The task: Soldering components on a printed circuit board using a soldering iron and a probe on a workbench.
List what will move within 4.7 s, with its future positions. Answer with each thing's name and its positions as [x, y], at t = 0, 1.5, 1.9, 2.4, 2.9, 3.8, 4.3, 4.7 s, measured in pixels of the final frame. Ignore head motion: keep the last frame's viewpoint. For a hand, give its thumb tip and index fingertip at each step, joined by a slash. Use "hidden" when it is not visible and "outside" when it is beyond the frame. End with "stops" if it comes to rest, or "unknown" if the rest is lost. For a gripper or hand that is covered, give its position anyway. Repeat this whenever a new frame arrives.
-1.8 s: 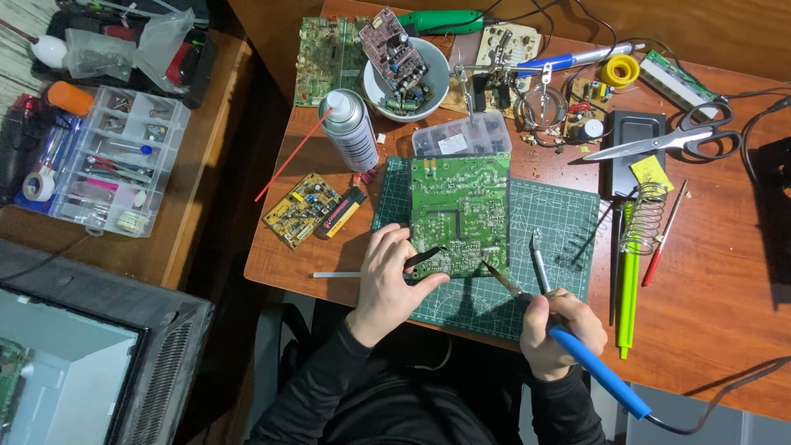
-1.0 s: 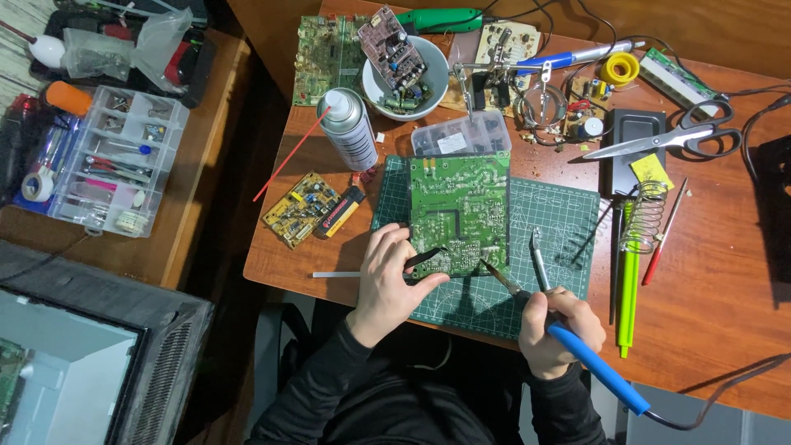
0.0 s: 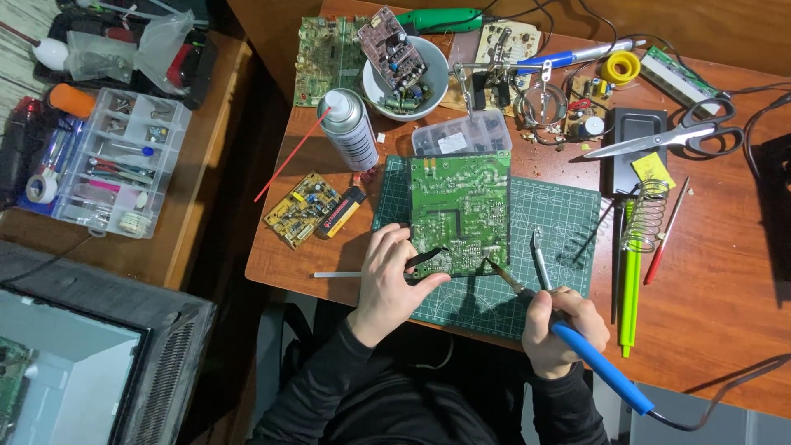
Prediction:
blue-handled soldering iron: [570, 336] [566, 336] [573, 336] [574, 335] [575, 338] [578, 337] [600, 341] [622, 348]
right hand: [543, 292]/[547, 305] [540, 293]/[543, 306] [546, 295]/[549, 307] [547, 293]/[551, 307] [550, 297]/[553, 308] [552, 297]/[553, 309] [581, 306]/[583, 313] [608, 310]/[607, 324]

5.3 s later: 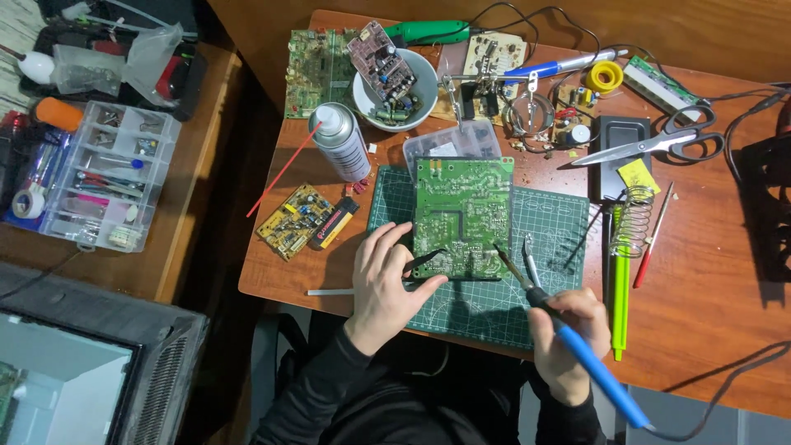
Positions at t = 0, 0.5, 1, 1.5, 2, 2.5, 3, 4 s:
blue-handled soldering iron: [572, 339] [568, 349] [557, 357] [553, 358] [553, 358] [551, 358] [556, 359] [560, 356]
black curved tweezers: [424, 258] [420, 276] [423, 264] stops
right hand: [535, 311]/[554, 307] [551, 318]/[559, 321] [532, 324]/[541, 323] [529, 326]/[539, 327] [528, 326]/[538, 326] [527, 325]/[535, 326] [532, 325]/[540, 323] [540, 322]/[549, 326]

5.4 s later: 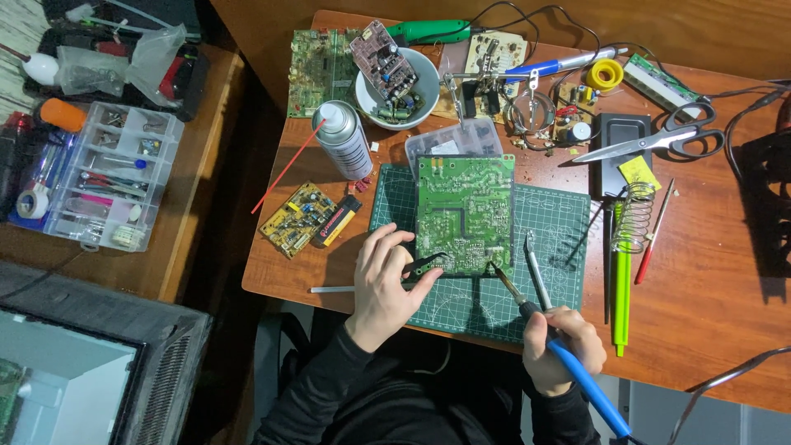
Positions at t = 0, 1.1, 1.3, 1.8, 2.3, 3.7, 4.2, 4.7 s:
blue-handled soldering iron: [560, 350] [561, 349] [562, 350] [561, 350] [562, 350] [580, 341] [573, 338] [571, 338]
right hand: [539, 318]/[548, 320] [541, 313]/[550, 319] [543, 315]/[550, 320] [540, 315]/[548, 319] [543, 313]/[549, 320] [551, 305]/[557, 312] [544, 302]/[551, 309] [544, 301]/[551, 308]

